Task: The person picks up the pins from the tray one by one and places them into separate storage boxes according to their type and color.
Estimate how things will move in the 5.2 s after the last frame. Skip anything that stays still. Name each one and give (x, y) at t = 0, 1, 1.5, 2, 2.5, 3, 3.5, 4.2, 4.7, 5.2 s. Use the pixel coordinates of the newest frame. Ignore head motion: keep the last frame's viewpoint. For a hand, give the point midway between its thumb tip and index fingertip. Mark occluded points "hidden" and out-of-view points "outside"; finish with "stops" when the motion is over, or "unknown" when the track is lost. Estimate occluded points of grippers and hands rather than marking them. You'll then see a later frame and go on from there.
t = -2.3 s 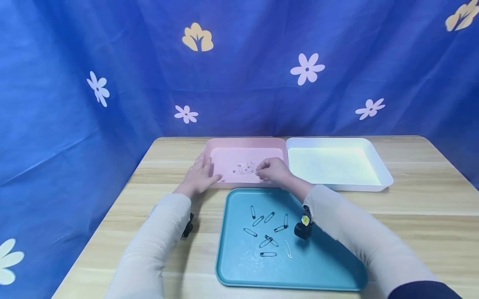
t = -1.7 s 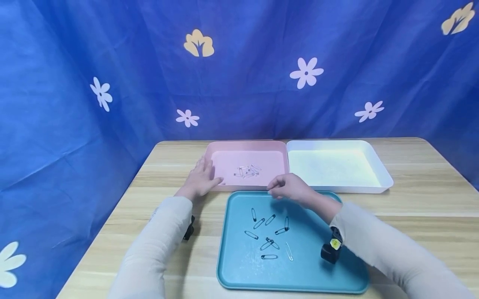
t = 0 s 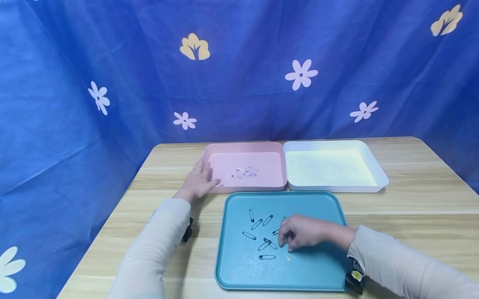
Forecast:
silver safety pin: (288, 253) (283, 241) (273, 219) (260, 193) (251, 166) (249, 162) (246, 167) (246, 168) hidden hidden
right hand: (273, 251) (274, 242) (262, 223) (247, 192) (241, 168) (241, 161) (237, 166) (235, 162) (238, 160) (253, 159)

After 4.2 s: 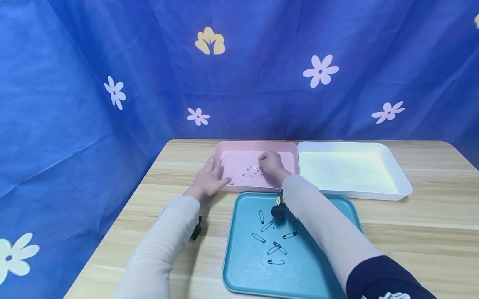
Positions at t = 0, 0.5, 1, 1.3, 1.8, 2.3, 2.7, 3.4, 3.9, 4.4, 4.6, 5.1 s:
right hand: (247, 162) (250, 160) (266, 160) (276, 159) (295, 163) (317, 169) (338, 176) (367, 177) (370, 175) unknown

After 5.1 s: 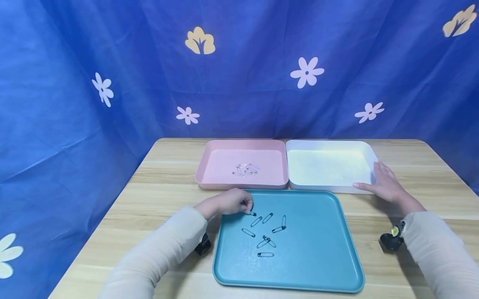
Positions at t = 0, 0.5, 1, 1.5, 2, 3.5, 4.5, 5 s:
black safety pin: (251, 213) (267, 204) (291, 190) (307, 176) (319, 176) stops
left hand: (236, 212) (253, 204) (276, 190) (291, 176) (302, 173) (304, 170) (284, 175) (266, 188)

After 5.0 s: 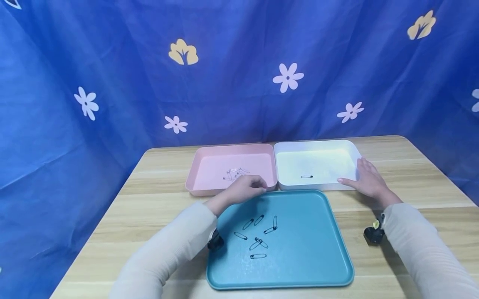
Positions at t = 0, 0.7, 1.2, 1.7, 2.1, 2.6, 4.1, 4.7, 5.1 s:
black safety pin: (249, 223) (249, 223) (249, 223) (250, 225) (250, 223) (253, 210) (292, 173) (305, 168) (306, 168)
left hand: (254, 190) (242, 213) (237, 222) (234, 228) (234, 225) (239, 212) (278, 177) (291, 172) (292, 172)

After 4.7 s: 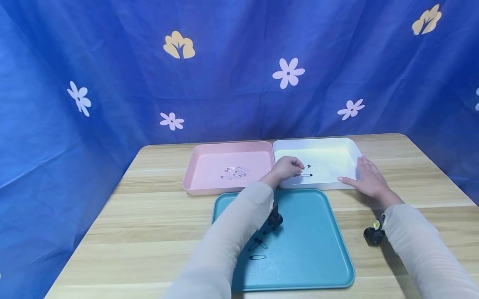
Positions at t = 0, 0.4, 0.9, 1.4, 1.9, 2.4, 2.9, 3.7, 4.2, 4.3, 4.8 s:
left hand: (290, 171) (291, 171) (288, 170) (285, 170) (288, 170) (282, 175) (266, 188) (242, 208) (231, 229) (229, 232) (225, 237)

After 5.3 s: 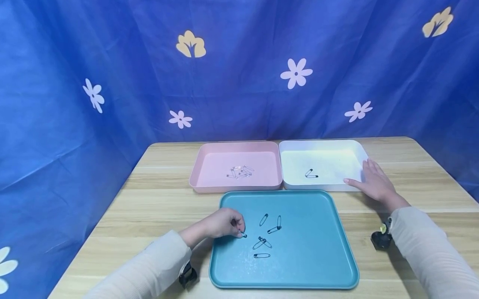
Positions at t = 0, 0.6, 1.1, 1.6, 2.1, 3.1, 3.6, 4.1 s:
black safety pin: (242, 234) (243, 230) (255, 210) (276, 190) (295, 178) (310, 167) (313, 171) (312, 174)
left hand: (228, 236) (228, 231) (241, 210) (264, 190) (282, 178) (295, 165) (300, 169) (298, 171)

